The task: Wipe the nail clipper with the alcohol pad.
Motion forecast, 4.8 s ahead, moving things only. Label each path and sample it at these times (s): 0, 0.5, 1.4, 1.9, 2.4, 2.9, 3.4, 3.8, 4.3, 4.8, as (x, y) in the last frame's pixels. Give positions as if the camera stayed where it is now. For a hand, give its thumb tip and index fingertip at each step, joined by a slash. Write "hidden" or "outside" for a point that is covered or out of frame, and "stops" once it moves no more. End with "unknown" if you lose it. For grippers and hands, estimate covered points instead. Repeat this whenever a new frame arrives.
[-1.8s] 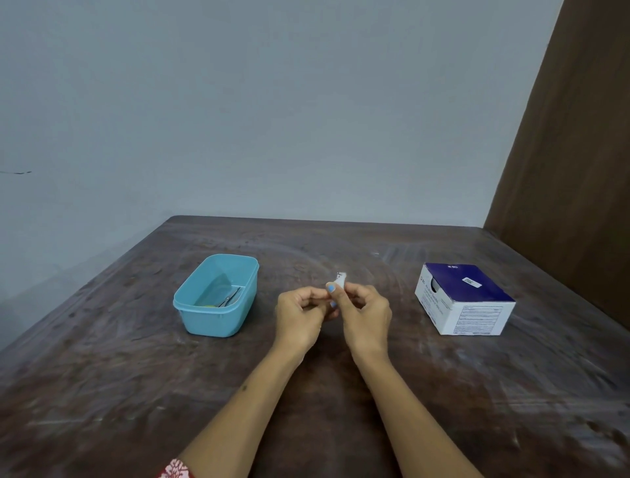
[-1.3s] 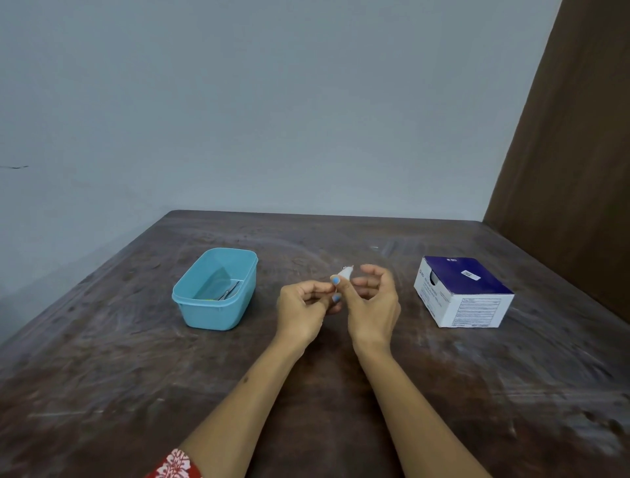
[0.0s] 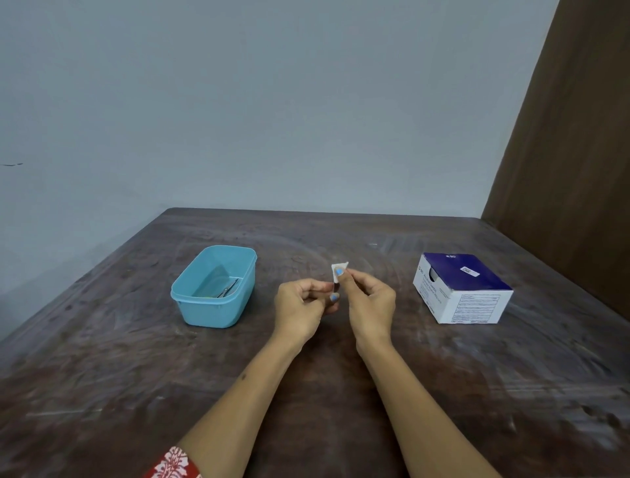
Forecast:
metal nail clipper: (336, 286) (334, 275) (323, 278) (328, 282) (324, 278) (323, 278) (324, 278) (324, 273) (312, 266) (324, 283)
small white alcohol pad: (339, 270) (335, 275) (324, 287) (330, 292) (326, 289) (324, 291) (326, 291) (328, 287) (330, 281) (328, 276)
left hand: (331, 298)/(333, 286) (328, 286)/(329, 274) (317, 272)/(320, 259) (326, 274)/(323, 258) (323, 276)/(321, 259) (320, 275)/(318, 257) (320, 277)/(320, 258) (326, 275)/(322, 262) (315, 270)/(312, 258) (323, 285)/(329, 269)
right hand: (338, 269)/(338, 271) (333, 276)/(333, 270) (327, 284)/(327, 280) (333, 285)/(331, 280) (331, 281)/(329, 279) (330, 284)/(327, 285) (330, 284)/(327, 283) (330, 284)/(328, 282) (335, 278)/(329, 271) (333, 274)/(334, 262)

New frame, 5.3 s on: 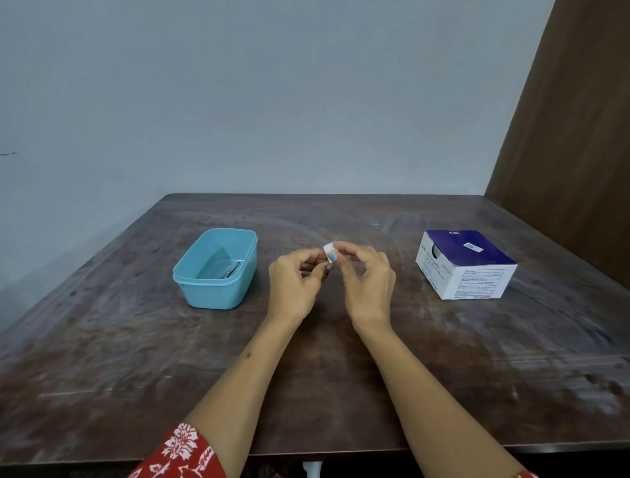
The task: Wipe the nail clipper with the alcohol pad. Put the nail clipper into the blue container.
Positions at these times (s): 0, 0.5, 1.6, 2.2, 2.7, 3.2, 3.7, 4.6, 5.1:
metal nail clipper: (327, 265) (329, 263) (332, 257) (327, 253) (332, 264) (325, 252) (227, 252) (238, 259) (218, 271)
small white alcohol pad: (331, 252) (334, 251) (338, 247) (336, 246) (335, 256) (361, 258) (351, 257) (349, 259) (352, 254)
left hand: (327, 263)/(328, 249) (330, 264)/(330, 251) (333, 268)/(332, 254) (327, 265)/(326, 250) (333, 272)/(332, 260) (329, 261)/(326, 248) (219, 260)/(220, 255) (219, 258)/(213, 248) (297, 276)/(291, 272)
right hand: (332, 251)/(331, 242) (332, 251)/(336, 243) (335, 248)/(336, 242) (339, 243)/(332, 240) (335, 250)/(337, 248) (365, 252)/(365, 250) (355, 252)/(355, 250) (352, 252)/(352, 250) (357, 252)/(364, 233)

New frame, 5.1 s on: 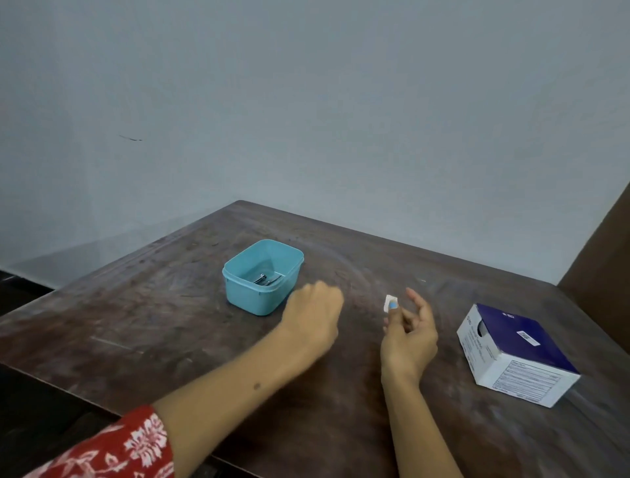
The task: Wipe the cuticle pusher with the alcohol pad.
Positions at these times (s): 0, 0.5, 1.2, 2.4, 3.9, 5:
small white alcohol pad: (390, 304) (382, 301) (373, 289) (360, 291) (351, 298) (361, 295)
blue-handled metal cuticle pusher: (334, 309) (341, 300) (366, 280) (364, 281) (352, 279) (352, 272)
left hand: (329, 308)/(324, 302) (341, 301)/(339, 297) (360, 300)/(363, 286) (356, 301)/(361, 285) (352, 278)/(355, 271) (348, 279)/(352, 275)
right hand: (395, 304)/(407, 287) (385, 301)/(386, 295) (378, 285)/(380, 282) (362, 287)/(378, 279) (350, 293)/(348, 296) (364, 296)/(362, 291)

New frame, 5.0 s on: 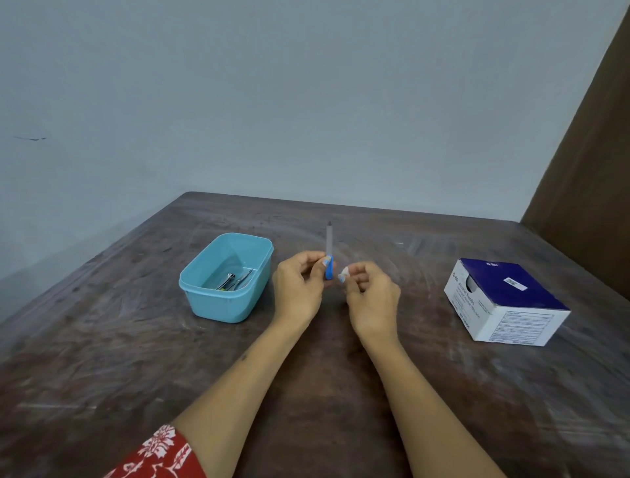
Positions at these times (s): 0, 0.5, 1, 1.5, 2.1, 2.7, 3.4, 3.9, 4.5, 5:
small white alcohol pad: (344, 275) (352, 263) (358, 261) (356, 261) (356, 263) (382, 257) (350, 263) (359, 258) (345, 267) (380, 261)
blue-handled metal cuticle pusher: (329, 252) (350, 275) (355, 284) (352, 286) (353, 283) (362, 281) (348, 268) (354, 277) (348, 264) (362, 285)
left hand: (326, 260)/(330, 255) (347, 291)/(350, 281) (350, 299)/(354, 292) (350, 297)/(355, 291) (349, 297)/(354, 290) (356, 296)/(361, 290) (344, 284)/(349, 273) (351, 291)/(357, 285) (342, 287)/(350, 273) (357, 309)/(361, 293)
right hand: (347, 275)/(344, 270) (361, 264)/(354, 255) (367, 264)/(359, 254) (361, 265)/(355, 256) (359, 265)/(356, 262) (385, 260)/(382, 255) (354, 266)/(352, 258) (367, 262)/(361, 251) (350, 267)/(347, 260) (387, 266)/(382, 254)

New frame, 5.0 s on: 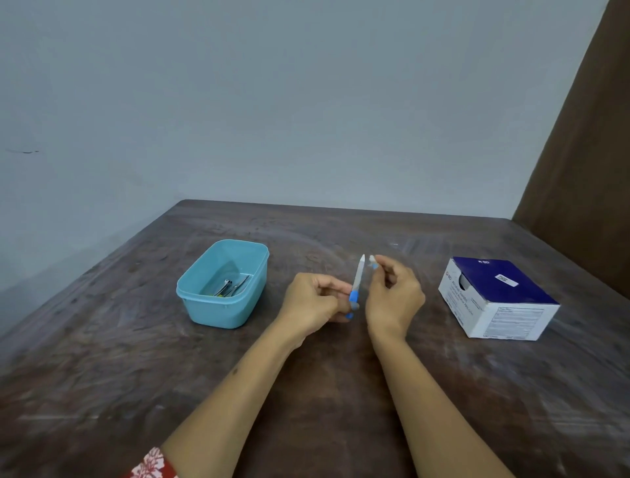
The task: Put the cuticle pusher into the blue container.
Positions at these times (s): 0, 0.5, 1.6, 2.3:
small white alcohol pad: (373, 261) (359, 265) outside outside
blue-handled metal cuticle pusher: (356, 286) (233, 263) hidden hidden
left hand: (352, 310)/(355, 294) (227, 279)/(222, 272) outside outside
right hand: (380, 266)/(375, 254) (369, 270)/(363, 260) outside outside

